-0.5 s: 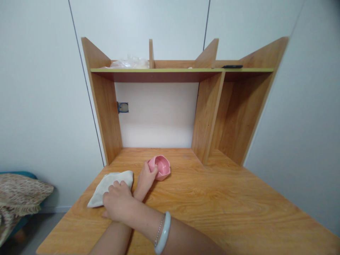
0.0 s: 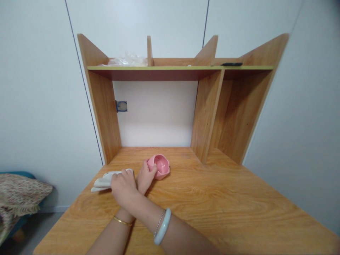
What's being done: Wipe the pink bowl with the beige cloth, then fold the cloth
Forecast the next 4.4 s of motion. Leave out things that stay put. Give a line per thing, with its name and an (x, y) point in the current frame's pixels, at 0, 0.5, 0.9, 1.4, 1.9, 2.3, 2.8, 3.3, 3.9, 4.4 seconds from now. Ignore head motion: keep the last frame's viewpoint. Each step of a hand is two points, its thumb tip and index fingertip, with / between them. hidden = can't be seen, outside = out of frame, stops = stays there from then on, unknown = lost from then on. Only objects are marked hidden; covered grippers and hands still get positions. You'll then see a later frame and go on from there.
beige cloth: (125, 165) (141, 147) (179, 159) (184, 174) (184, 175) (184, 171) (187, 171) (187, 170) (188, 173) (186, 177)
left hand: (154, 166)/(150, 161) (151, 164)/(151, 166) (154, 164)/(150, 162) (154, 164)/(150, 161) (155, 165)/(151, 161) (155, 165)/(151, 160) (156, 165)/(151, 159) (157, 165)/(152, 159) (162, 171)/(157, 158) (162, 169)/(157, 158)

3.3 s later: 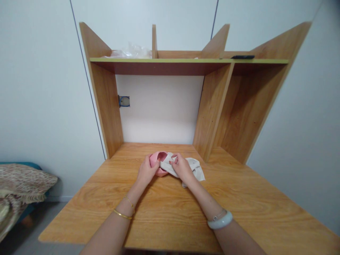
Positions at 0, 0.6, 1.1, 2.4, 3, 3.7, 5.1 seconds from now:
pink bowl: (160, 163) (164, 163) (164, 163) (166, 165) (167, 166) (165, 161) (167, 158)
beige cloth: (188, 167) (189, 170) (186, 174) (191, 172) (185, 176) (190, 173) (183, 181)
left hand: (158, 161)/(153, 155) (163, 167)/(159, 154) (163, 165)/(158, 154) (164, 168)/(163, 155) (166, 170)/(164, 155) (165, 164)/(156, 148) (169, 167)/(160, 160)
right hand: (171, 161)/(171, 159) (166, 169)/(174, 156) (174, 166)/(180, 152) (169, 165)/(179, 151) (173, 163)/(176, 153) (176, 161)/(178, 149) (172, 162)/(178, 150)

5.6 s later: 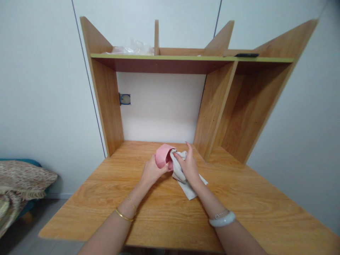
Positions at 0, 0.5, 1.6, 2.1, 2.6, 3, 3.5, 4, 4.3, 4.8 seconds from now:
pink bowl: (165, 157) (169, 158) (172, 153) (171, 154) (170, 156) (165, 156) (167, 158) (168, 158) (167, 157) (168, 163)
left hand: (169, 164)/(160, 158) (172, 169)/(163, 156) (173, 168)/(165, 153) (172, 167)/(165, 160) (172, 168)/(164, 161) (167, 163)/(159, 158) (169, 165)/(162, 159) (170, 166)/(162, 158) (169, 165)/(161, 158) (171, 168)/(165, 157)
right hand: (175, 154)/(186, 143) (171, 162)/(182, 147) (177, 155)/(180, 147) (171, 160)/(176, 150) (175, 159)/(185, 146) (177, 154)/(186, 142) (176, 156)/(184, 145) (174, 157)/(182, 148) (171, 162)/(180, 150) (174, 160)/(178, 146)

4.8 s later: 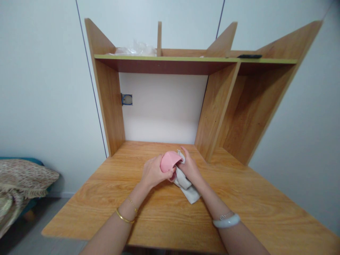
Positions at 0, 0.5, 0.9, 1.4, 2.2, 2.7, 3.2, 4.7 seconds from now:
pink bowl: (170, 164) (171, 156) (172, 155) (171, 156) (171, 158) (172, 162) (169, 160) (173, 155)
left hand: (173, 169)/(167, 157) (169, 162)/(159, 147) (176, 169)/(167, 154) (175, 170)/(165, 157) (175, 170)/(164, 159) (176, 173)/(165, 159) (172, 169)/(162, 157) (175, 168)/(163, 150)
right hand: (176, 161)/(180, 147) (179, 156)/(184, 146) (176, 157)/(180, 149) (173, 160)/(182, 149) (175, 160)/(186, 147) (180, 160)/(188, 144) (172, 162)/(185, 149) (179, 158)/(185, 147)

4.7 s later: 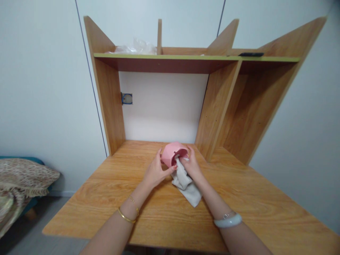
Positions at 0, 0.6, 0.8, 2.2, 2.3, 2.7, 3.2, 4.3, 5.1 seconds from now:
left hand: (175, 167)/(163, 150) (177, 170)/(166, 157) (177, 170)/(166, 158) (169, 162)/(159, 147) (173, 165)/(160, 148) (177, 170)/(165, 154) (176, 171)/(166, 153) (172, 164)/(159, 147) (178, 172)/(168, 151)
right hand: (180, 157)/(185, 147) (174, 160)/(184, 148) (175, 160)/(186, 147) (179, 158)/(186, 143) (181, 156)/(189, 143) (177, 157)/(186, 147) (173, 162)/(182, 150) (181, 157)/(188, 146) (175, 159)/(183, 148)

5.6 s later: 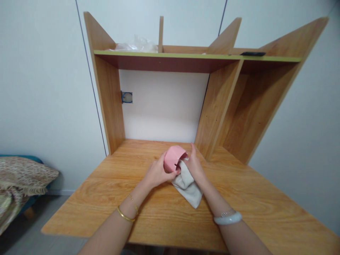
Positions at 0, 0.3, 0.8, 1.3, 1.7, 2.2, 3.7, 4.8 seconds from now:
pink bowl: (174, 158) (173, 161) (172, 159) (172, 159) (172, 161) (175, 154) (172, 165) (170, 165)
left hand: (177, 174)/(170, 154) (176, 174)/(169, 155) (175, 170)/(166, 154) (175, 171)/(167, 154) (174, 173)/(168, 155) (174, 164)/(163, 149) (174, 172)/(169, 165) (172, 169)/(166, 162)
right hand: (180, 158)/(191, 143) (180, 159)/(188, 144) (172, 163)/(183, 148) unknown

